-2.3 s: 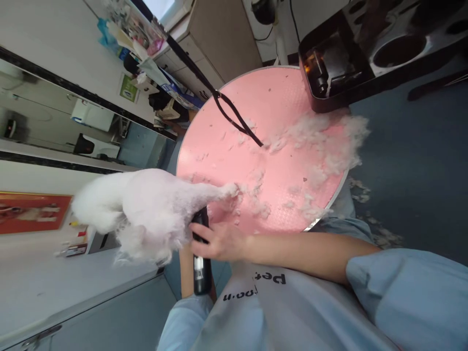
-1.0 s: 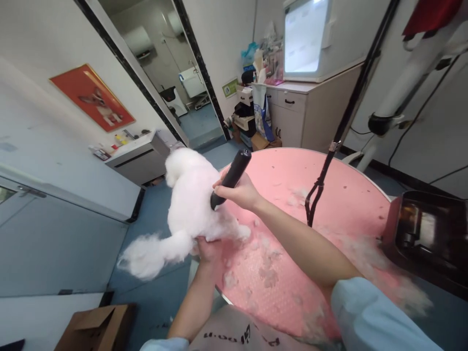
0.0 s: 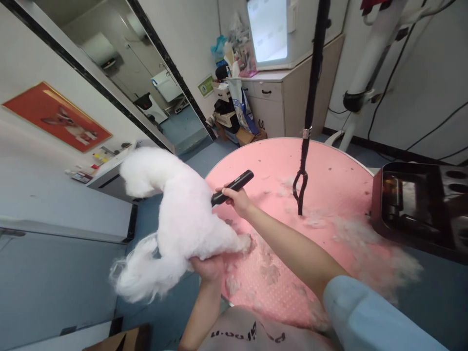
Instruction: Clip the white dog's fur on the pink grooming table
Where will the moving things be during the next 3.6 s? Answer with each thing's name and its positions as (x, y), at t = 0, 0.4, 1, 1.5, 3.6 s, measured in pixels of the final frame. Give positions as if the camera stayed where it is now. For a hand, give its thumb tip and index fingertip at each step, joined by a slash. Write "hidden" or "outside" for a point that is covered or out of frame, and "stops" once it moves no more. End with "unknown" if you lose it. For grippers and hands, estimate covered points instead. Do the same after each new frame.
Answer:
black electric hair clipper: (233, 187) (235, 180) (224, 194) (227, 197) (245, 225)
left hand: (187, 248)/(191, 229) (189, 246)/(199, 229) (194, 241)/(200, 228) (193, 239)/(203, 221) (183, 245)/(200, 224)
right hand: (222, 191)/(224, 188) (223, 185)/(225, 184) (217, 208)/(217, 200) (216, 212)/(217, 205) (236, 236)/(236, 226)

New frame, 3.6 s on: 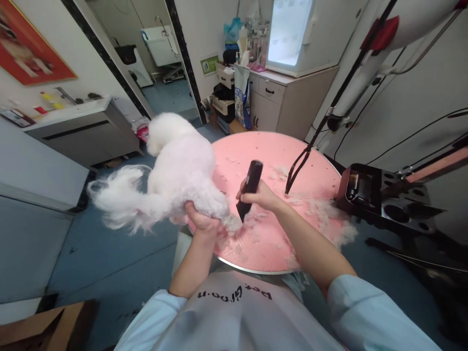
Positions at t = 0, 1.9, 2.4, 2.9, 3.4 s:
black electric hair clipper: (249, 189) (237, 177) (244, 167) (237, 165) (238, 197)
fluffy white dog: (183, 174) (192, 163) (192, 160) (185, 156) (183, 157)
left hand: (183, 201)/(202, 186) (184, 200)/(192, 185) (184, 187)/(209, 172) (182, 187)/(207, 168) (185, 187)/(197, 174)
right hand: (240, 197)/(240, 190) (232, 179)/(229, 174) (236, 171)/(235, 167) (229, 169)/(230, 171) (232, 199)/(232, 194)

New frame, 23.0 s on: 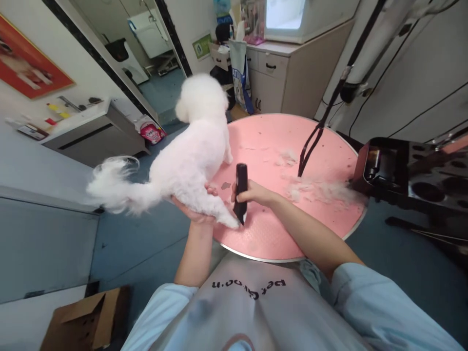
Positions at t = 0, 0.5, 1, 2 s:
black electric hair clipper: (241, 193) (247, 160) (254, 168) (254, 148)
fluffy white dog: (190, 161) (196, 155) (195, 152) (192, 158)
left hand: (171, 195)/(203, 185) (179, 191)/(195, 172) (180, 183)/(198, 171) (172, 191)/(194, 174)
right hand: (235, 196)/(232, 187) (237, 170)/(237, 163) (235, 172)/(241, 175) (244, 150)/(249, 149)

